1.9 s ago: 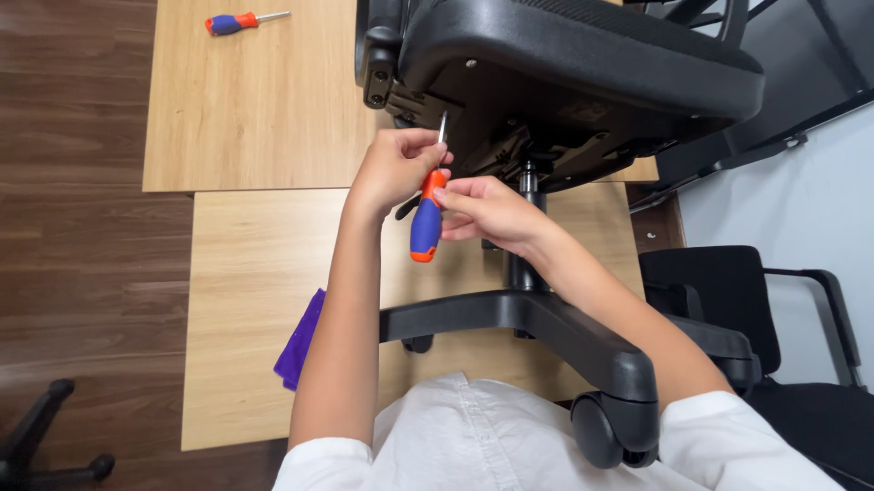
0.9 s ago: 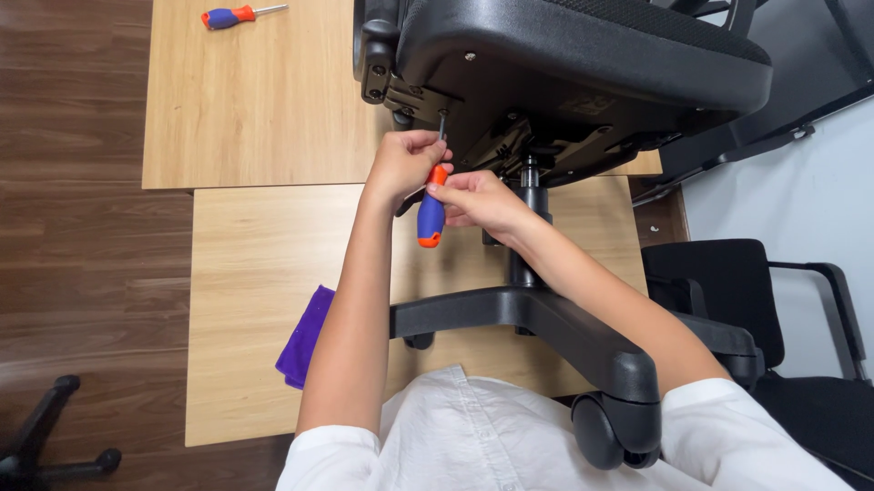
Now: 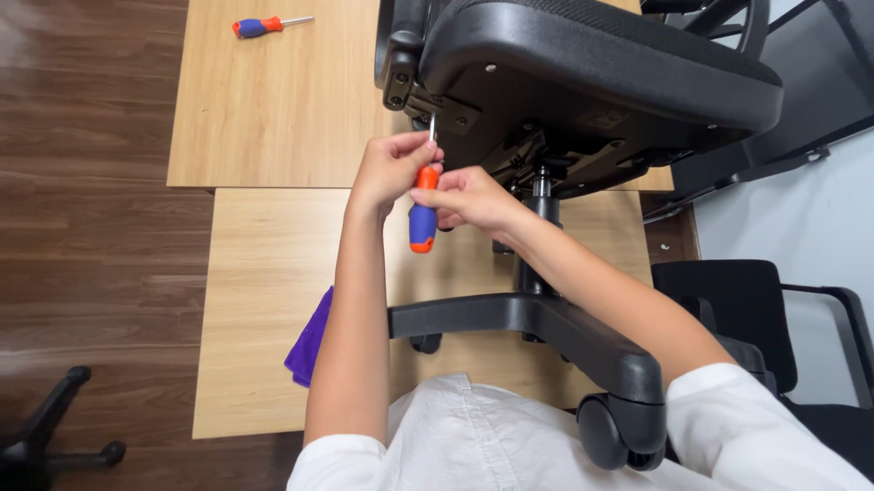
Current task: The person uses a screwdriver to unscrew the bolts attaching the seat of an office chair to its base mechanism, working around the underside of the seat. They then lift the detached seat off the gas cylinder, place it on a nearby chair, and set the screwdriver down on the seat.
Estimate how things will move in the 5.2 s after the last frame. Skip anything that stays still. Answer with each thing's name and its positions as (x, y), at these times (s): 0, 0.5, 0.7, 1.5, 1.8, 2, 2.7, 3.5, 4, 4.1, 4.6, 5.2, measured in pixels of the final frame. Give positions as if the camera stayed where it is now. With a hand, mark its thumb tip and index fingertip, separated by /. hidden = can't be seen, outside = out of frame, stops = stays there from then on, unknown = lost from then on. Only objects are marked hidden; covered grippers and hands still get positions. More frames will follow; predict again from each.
orange and blue screwdriver: (426, 190) (418, 180) (417, 179) (414, 173) (412, 166) (410, 165) (390, 155) (392, 149) (395, 144) (397, 145) (397, 146) (394, 165)
left hand: (434, 143)/(439, 136) (427, 130)/(432, 124) (426, 128)/(433, 123) (430, 131)/(431, 132) (415, 186)/(413, 197) (419, 185)/(413, 196) (402, 179)/(391, 178) (403, 173)/(395, 172) (389, 154)/(406, 160) (388, 154)/(406, 164) (396, 158)/(411, 161) (382, 178)/(405, 186)
right hand: (415, 193)/(421, 203) (407, 179)/(411, 191) (406, 174)/(413, 190) (415, 171)/(402, 171) (413, 155)/(403, 165) (411, 149)/(410, 168) (387, 145)/(383, 157) (389, 139)/(387, 153) (385, 129)/(397, 154) (385, 129)/(397, 154) (390, 131)/(392, 153) (378, 156)/(396, 177)

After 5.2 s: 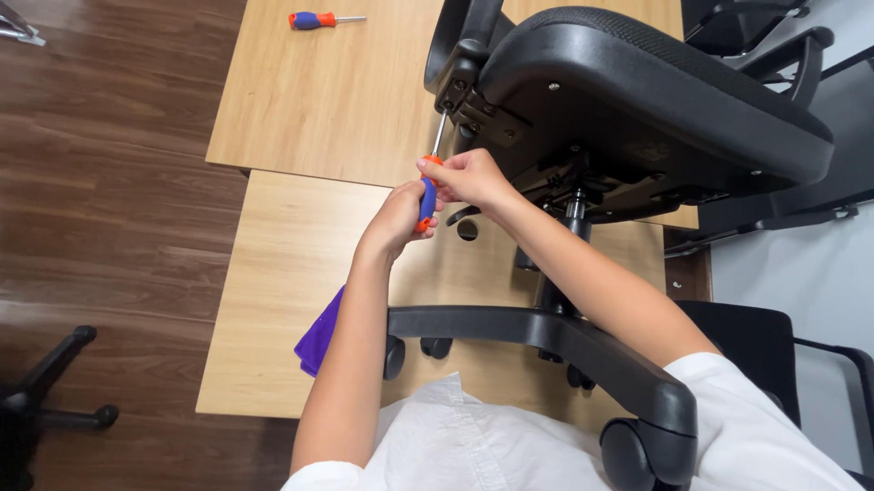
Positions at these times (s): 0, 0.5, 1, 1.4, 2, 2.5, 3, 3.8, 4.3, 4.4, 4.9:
orange and blue screwdriver: (433, 173) (434, 176) (430, 177) (443, 194) (449, 188) (446, 189) (446, 188) (449, 189) (443, 195) (439, 197) (497, 261)
left hand: (419, 184)/(440, 194) (422, 184)/(444, 193) (421, 179)/(439, 192) (430, 198)/(449, 215) (433, 193)/(449, 215) (432, 193)/(447, 214) (432, 192)/(450, 213) (462, 207)/(444, 205) (450, 211)/(441, 209) (450, 216)/(437, 214) (495, 286)/(484, 264)
right hand: (420, 162)/(432, 185) (422, 163)/(442, 184) (421, 161)/(433, 184) (433, 181)/(454, 206) (441, 179)/(455, 203) (439, 180)/(456, 203) (439, 178)/(456, 202) (442, 179)/(446, 185) (440, 184)/(439, 192) (436, 190)/(433, 201) (503, 256)/(494, 258)

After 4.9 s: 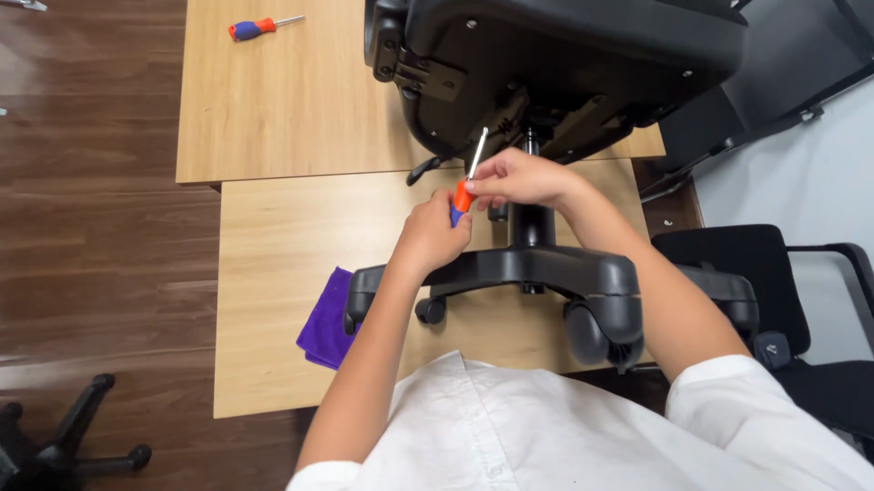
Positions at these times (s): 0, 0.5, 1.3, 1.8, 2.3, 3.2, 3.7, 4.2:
orange and blue screwdriver: (464, 195) (475, 211) (480, 197) (484, 195) (508, 197) (558, 214) (552, 208) (551, 208)
left hand: (467, 217)/(454, 202) (478, 222)/(476, 230) (491, 208)/(484, 209) (491, 212)/(479, 208) (509, 205)/(499, 216) (560, 175)/(544, 171) (559, 174)/(524, 174) (559, 173)/(521, 173)
right hand: (468, 187)/(463, 194) (470, 212)/(470, 217) (473, 195)/(472, 197) (469, 202)/(466, 210) (499, 192)/(494, 202) (548, 210)/(554, 214) (542, 203)/(551, 194) (542, 204)/(548, 194)

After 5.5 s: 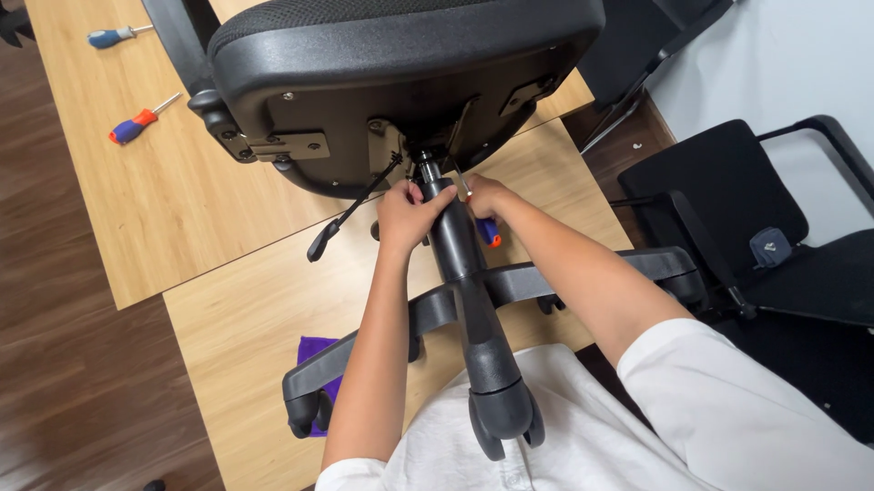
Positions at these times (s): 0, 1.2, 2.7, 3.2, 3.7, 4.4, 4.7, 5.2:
orange and blue screwdriver: (477, 206) (498, 163) (246, 374) (294, 337) (311, 333) (387, 338) (390, 334) (380, 338)
left hand: (453, 191)/(416, 204) (430, 193)/(408, 163) (245, 445)/(243, 442) (274, 397)/(268, 396) (305, 394)/(300, 389) (386, 410)/(381, 403) (391, 412)/(387, 403) (376, 411)/(372, 404)
right hand: (465, 207)/(464, 189) (487, 188)/(479, 162) outside/(340, 477) (290, 489)/(291, 444) (372, 463)/(366, 457) (520, 338)/(536, 330) (522, 334)/(535, 331) (451, 405)/(464, 410)

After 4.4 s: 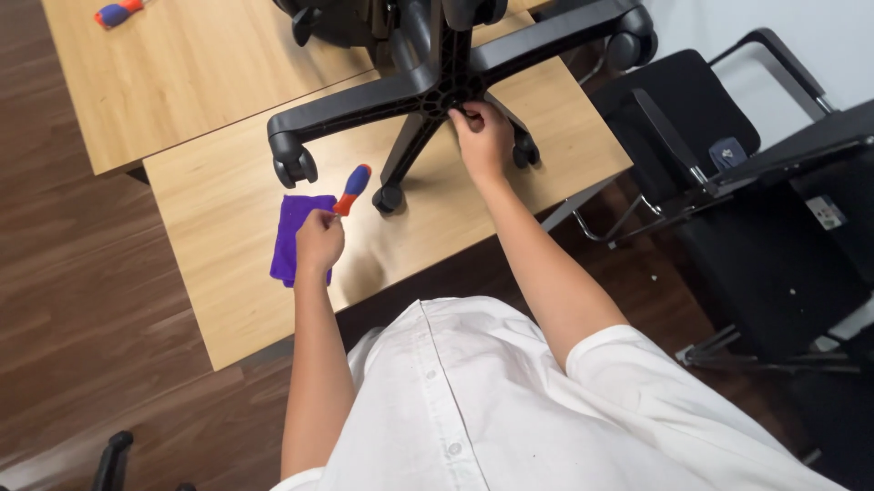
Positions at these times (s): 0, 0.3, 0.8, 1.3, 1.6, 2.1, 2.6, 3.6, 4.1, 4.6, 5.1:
orange and blue screwdriver: (344, 203) (347, 194) (338, 207) (300, 226) (303, 229) (293, 232) (268, 245) stops
left hand: (336, 216)/(333, 218) (340, 208)/(337, 211) (327, 224)/(325, 226) (283, 240)/(282, 241) (287, 252)/(281, 246) (283, 247)/(277, 242) (248, 114)/(258, 125) (381, 79)/(370, 98) (302, 9)/(300, 32) outside outside
right hand: (450, 111)/(465, 108) (453, 110)/(465, 110) (388, 157)/(401, 162) (327, 199)/(332, 195) (291, 219)/(297, 215) (226, 220)/(232, 214) (266, 25)/(267, 22) outside (404, 32)/(422, 52) outside outside

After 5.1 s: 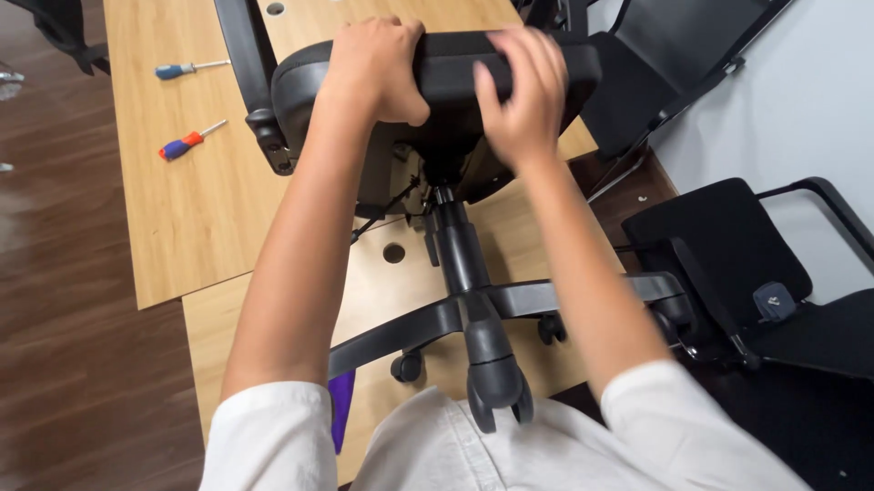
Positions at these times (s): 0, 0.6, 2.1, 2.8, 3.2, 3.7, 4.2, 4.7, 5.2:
black mesh-back swivel office chair: (441, 175) (446, 166) (430, 174) (430, 173) (431, 168) (438, 158) (477, 257) (459, 253) (457, 270)
left hand: (408, 111)/(403, 52) (403, 94)/(400, 40) (239, 90)/(268, 91) (221, 112)/(259, 106) (213, 131)/(254, 148) (186, 162)/(215, 164) (201, 316)/(239, 270) (237, 327)/(247, 263) (240, 368)/(261, 306)
right hand: (480, 67)/(495, 39) (433, 218)/(440, 230) (568, 19)/(545, 15) (574, 17)/(553, 36) (576, 11)/(555, 26) (632, 43)/(621, 31) (779, 181)/(712, 125) (714, 218)/(662, 181) (721, 145)/(801, 124)

